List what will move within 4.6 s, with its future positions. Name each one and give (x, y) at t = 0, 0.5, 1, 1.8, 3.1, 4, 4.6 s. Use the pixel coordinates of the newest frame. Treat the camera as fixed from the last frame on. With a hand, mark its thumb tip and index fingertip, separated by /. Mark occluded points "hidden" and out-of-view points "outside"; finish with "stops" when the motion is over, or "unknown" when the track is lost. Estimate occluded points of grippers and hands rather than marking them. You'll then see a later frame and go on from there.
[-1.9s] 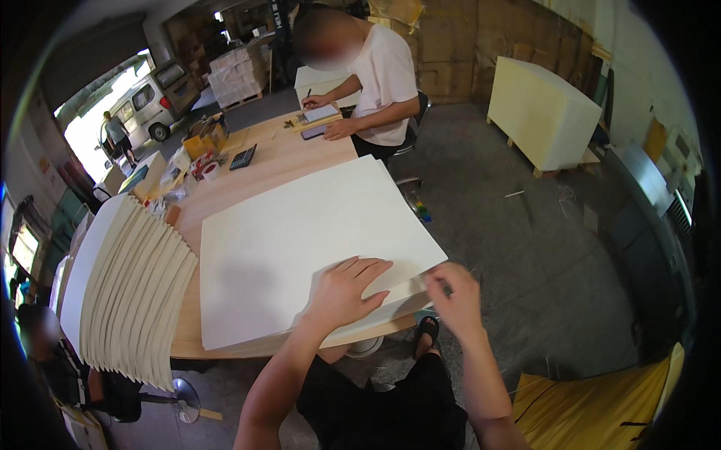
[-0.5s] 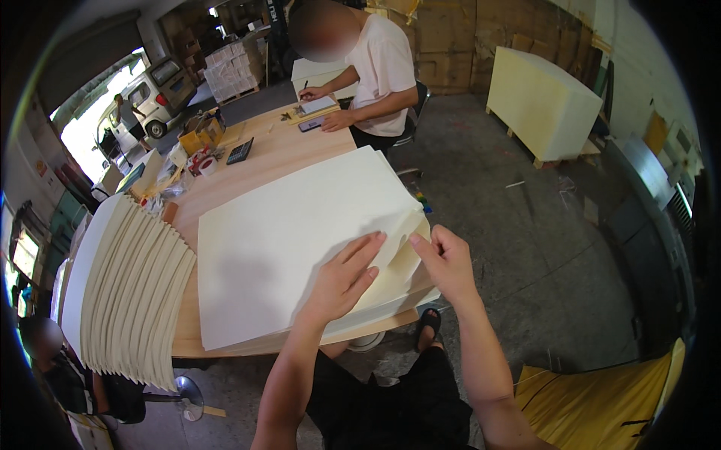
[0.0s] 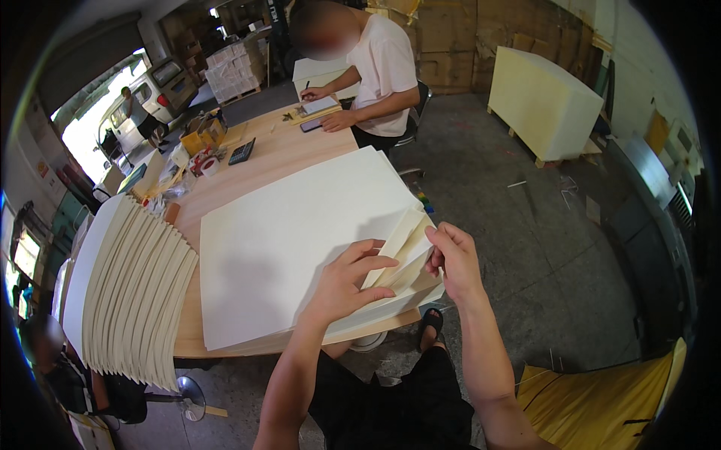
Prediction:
left hand: (392, 293)/(394, 263) (393, 293)/(398, 260) (390, 286)/(394, 255) (392, 298)/(408, 265) (373, 275)/(393, 261) (380, 286)/(391, 264) (387, 298)/(393, 265)
right hand: (430, 226)/(440, 252) (431, 223)/(440, 249) (432, 224)/(443, 249) (407, 301)/(401, 283) (421, 243)/(435, 261) (429, 233)/(437, 256) (433, 229)/(434, 252)

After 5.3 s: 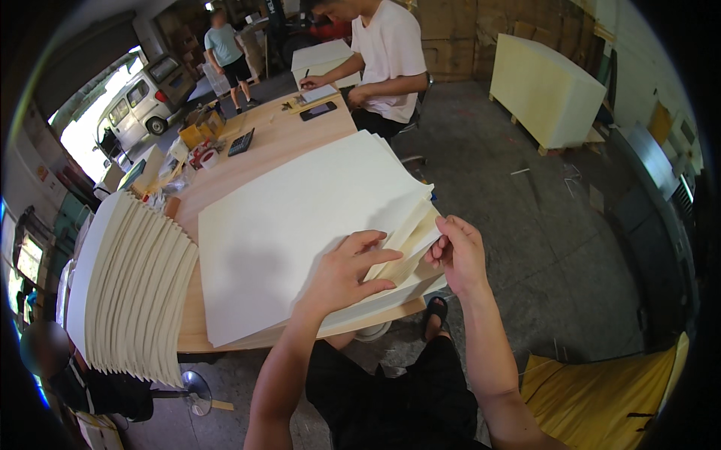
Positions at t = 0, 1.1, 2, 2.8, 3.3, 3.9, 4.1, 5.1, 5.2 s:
left hand: (388, 288)/(397, 255) (392, 289)/(405, 257) (396, 273)/(408, 239) (387, 263)/(404, 252) (394, 273)/(404, 251) (396, 285)/(405, 251) (389, 268)/(404, 249) stops
right hand: (442, 216)/(446, 241) (411, 291)/(406, 273) (451, 259)/(469, 265) (433, 221)/(447, 245) (438, 214)/(443, 239) (435, 218)/(442, 243) (434, 223)/(443, 247) stops

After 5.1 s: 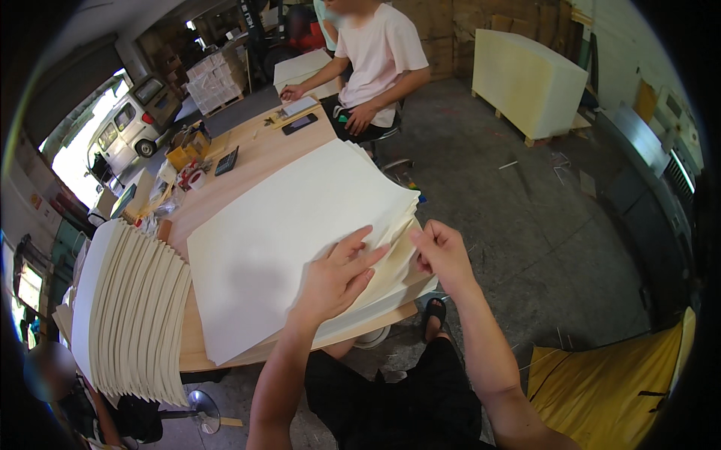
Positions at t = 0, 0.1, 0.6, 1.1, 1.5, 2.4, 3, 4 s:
left hand: (371, 275)/(384, 255) (371, 272)/(385, 254) (379, 289)/(388, 259) (380, 286)/(391, 260) (379, 290)/(389, 260) (385, 279)/(388, 242) (386, 284)/(393, 260) (374, 271)/(397, 258)
right hand: (412, 230)/(425, 251) (414, 228)/(427, 250) (418, 226)/(428, 248) (418, 223)/(428, 247) (407, 275)/(412, 264) (432, 264)/(451, 271) (417, 229)/(425, 252) (414, 235)/(426, 258)

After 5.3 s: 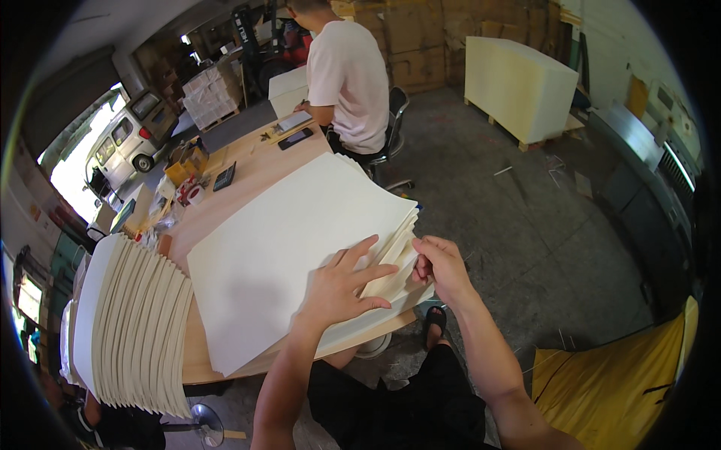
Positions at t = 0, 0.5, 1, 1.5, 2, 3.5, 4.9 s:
batch of large white paper sheets: (292, 247) (293, 248) (292, 248) (292, 247) (301, 248) (313, 276) (277, 250)
left hand: (384, 294)/(395, 270) (375, 282)/(391, 262) (386, 296)/(395, 269) (380, 294)/(388, 266) (332, 316)/(328, 282) (260, 374)/(264, 355) (214, 399)/(194, 372)
right hand: (416, 238)/(424, 261) (418, 241)/(426, 266) (417, 240)/(422, 262) (402, 295)/(404, 281) (396, 310)/(392, 287) (401, 280)/(388, 271) (332, 258)/(329, 253)

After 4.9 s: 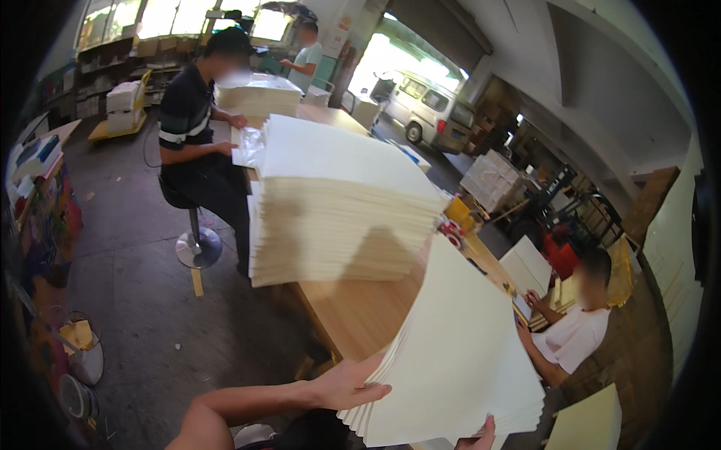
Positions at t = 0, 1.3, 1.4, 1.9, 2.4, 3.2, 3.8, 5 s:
batch of large white paper sheets: (460, 360) (351, 149) (351, 148) (384, 163) stops
left hand: (389, 388)/(395, 355) (274, 136)/(282, 142) (270, 131)/(281, 136) (438, 373)/(446, 367) (466, 441)/(472, 442) outside/(482, 441) outside/(480, 442) (466, 449)/(486, 442)
right hand: (491, 415)/(485, 407) (348, 313)/(342, 313) (330, 403)/(321, 393) outside outside (513, 445)/outside stops

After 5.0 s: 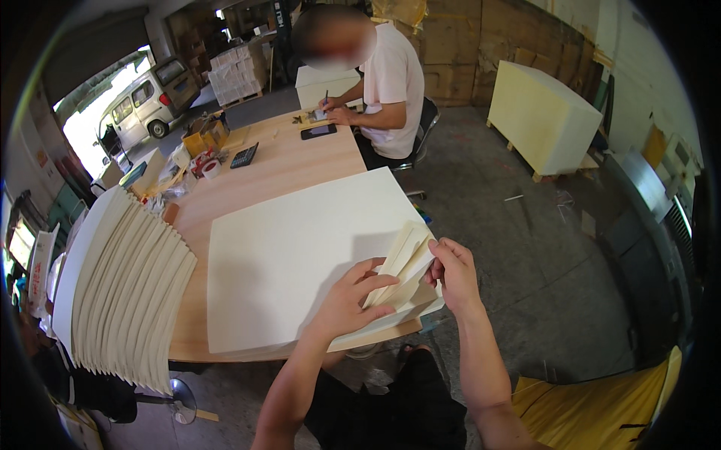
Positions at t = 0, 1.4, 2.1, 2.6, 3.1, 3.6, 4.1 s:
left hand: (390, 306)/(397, 277) (393, 292)/(407, 267) (401, 313)/(404, 279) (390, 290)/(400, 269) (396, 307)/(399, 280) (394, 299)/(401, 279) (392, 293)/(398, 270)
right hand: (432, 239)/(440, 265) (441, 272)/(460, 279) (439, 245)/(444, 266) (428, 252)/(435, 274) (435, 247)/(440, 271) (436, 245)/(441, 270) (426, 254)/(435, 275)

